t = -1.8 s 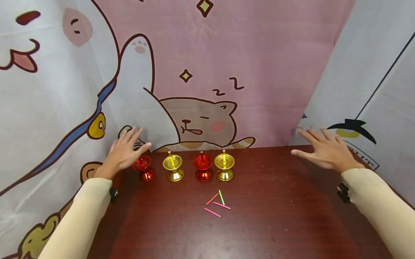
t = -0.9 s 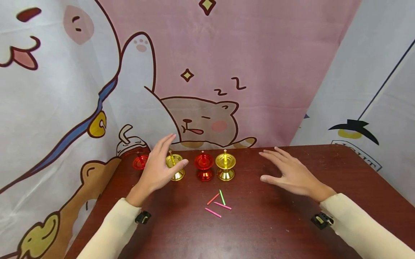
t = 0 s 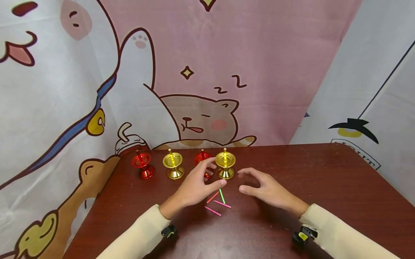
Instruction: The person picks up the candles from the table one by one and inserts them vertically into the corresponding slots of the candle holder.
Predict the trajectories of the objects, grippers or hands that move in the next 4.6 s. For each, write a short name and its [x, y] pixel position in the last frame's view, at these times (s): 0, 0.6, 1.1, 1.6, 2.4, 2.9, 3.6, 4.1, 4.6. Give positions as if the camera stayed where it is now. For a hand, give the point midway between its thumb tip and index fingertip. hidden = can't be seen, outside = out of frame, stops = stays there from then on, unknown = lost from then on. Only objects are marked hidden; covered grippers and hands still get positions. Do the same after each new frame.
green candle: [222, 196] [222, 196] [222, 196] [221, 194] [222, 193] [226, 195] [231, 198] [232, 202] [234, 201]
left hand: [226, 170] [229, 165] [230, 163] [231, 161] [233, 161] stops
right hand: [243, 182] [233, 192] [231, 197] [227, 198] [228, 199] [234, 199] [242, 202] [244, 203] [246, 203]

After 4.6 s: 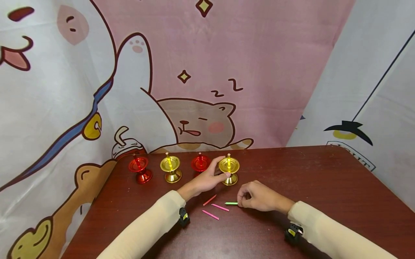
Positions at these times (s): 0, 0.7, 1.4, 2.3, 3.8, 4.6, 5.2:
green candle: [231, 204] [234, 202] [239, 184] [244, 167] [235, 147] [232, 150] [232, 150]
right hand: [244, 205] [243, 203] [247, 191] [247, 174] [239, 152] [237, 154] [232, 164]

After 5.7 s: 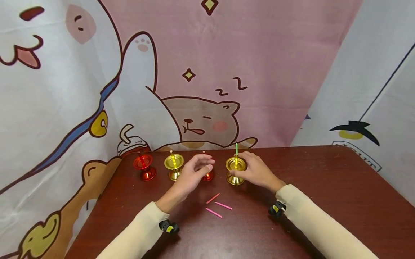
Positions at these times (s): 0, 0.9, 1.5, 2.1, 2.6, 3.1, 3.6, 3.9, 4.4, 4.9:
gold candle holder: [236, 170] [251, 173] [268, 177] [273, 178] stops
red candle holder: [207, 168] [207, 168] [205, 166] [207, 167] [211, 169] [217, 172] [222, 173] stops
green candle: [237, 149] [254, 152] [273, 155] [277, 157] stops
left hand: [217, 163] [207, 154] [210, 158] [213, 161] [218, 164] [225, 166] [230, 168] stops
right hand: [237, 165] [252, 168] [269, 173] [284, 170] [256, 186] [234, 206] [235, 211] [235, 210] [235, 211] [241, 212]

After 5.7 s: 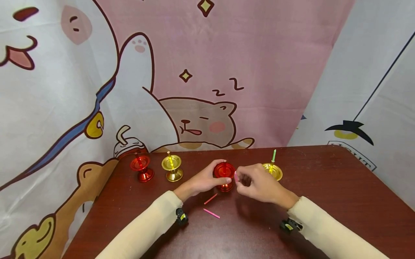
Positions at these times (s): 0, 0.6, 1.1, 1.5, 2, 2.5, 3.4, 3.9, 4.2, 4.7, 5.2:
red candle holder: [224, 175] [230, 178] [232, 179] [233, 179] [234, 179] [235, 179] [235, 180] [237, 180] [239, 179] stops
pink candle: [236, 176] [239, 156] [238, 156] [238, 157] [237, 159] [237, 159] [237, 159] [239, 159] [241, 158] stops
left hand: [232, 171] [239, 175] [242, 176] [243, 176] [243, 176] [239, 178] [204, 174] [174, 163] [173, 161] [176, 162] [179, 163]
right hand: [243, 185] [243, 165] [241, 164] [242, 165] [242, 166] [242, 167] [235, 175] [237, 175] [240, 175] [245, 174] [250, 177]

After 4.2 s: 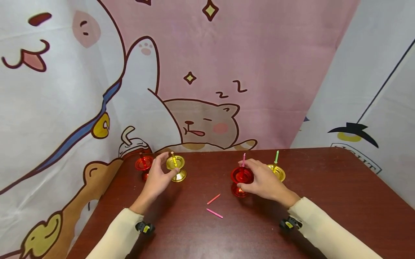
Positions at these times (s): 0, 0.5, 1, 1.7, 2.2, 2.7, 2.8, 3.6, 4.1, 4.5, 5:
red candle holder: [242, 180] [246, 179] [251, 176] stops
gold candle holder: [176, 167] [176, 167] [178, 167] [189, 169] [199, 171] [208, 173] [209, 173] [216, 173] stops
pink candle: [215, 213] [215, 213] [215, 213] [215, 213] [215, 213] [215, 213] [215, 213] [213, 219] [218, 222] [224, 223] [221, 217]
left hand: [177, 161] [180, 163] [183, 164] [194, 165] [205, 167] [213, 168] [214, 169] [223, 170] stops
right hand: [243, 175] [248, 175] [253, 178] [241, 204] [229, 216] [225, 219] [225, 219] [225, 219] [233, 223] [239, 227] [236, 218]

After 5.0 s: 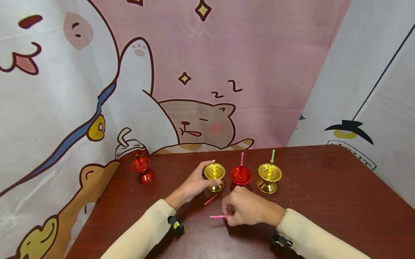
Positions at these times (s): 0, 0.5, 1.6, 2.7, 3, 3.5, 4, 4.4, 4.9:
pink candle: [218, 217] [219, 189] [214, 156] stops
left hand: [222, 172] [221, 173] [223, 175] [222, 176] [221, 173] [218, 159] [219, 157] [220, 158] [216, 159]
right hand: [233, 218] [230, 194] [219, 164] stops

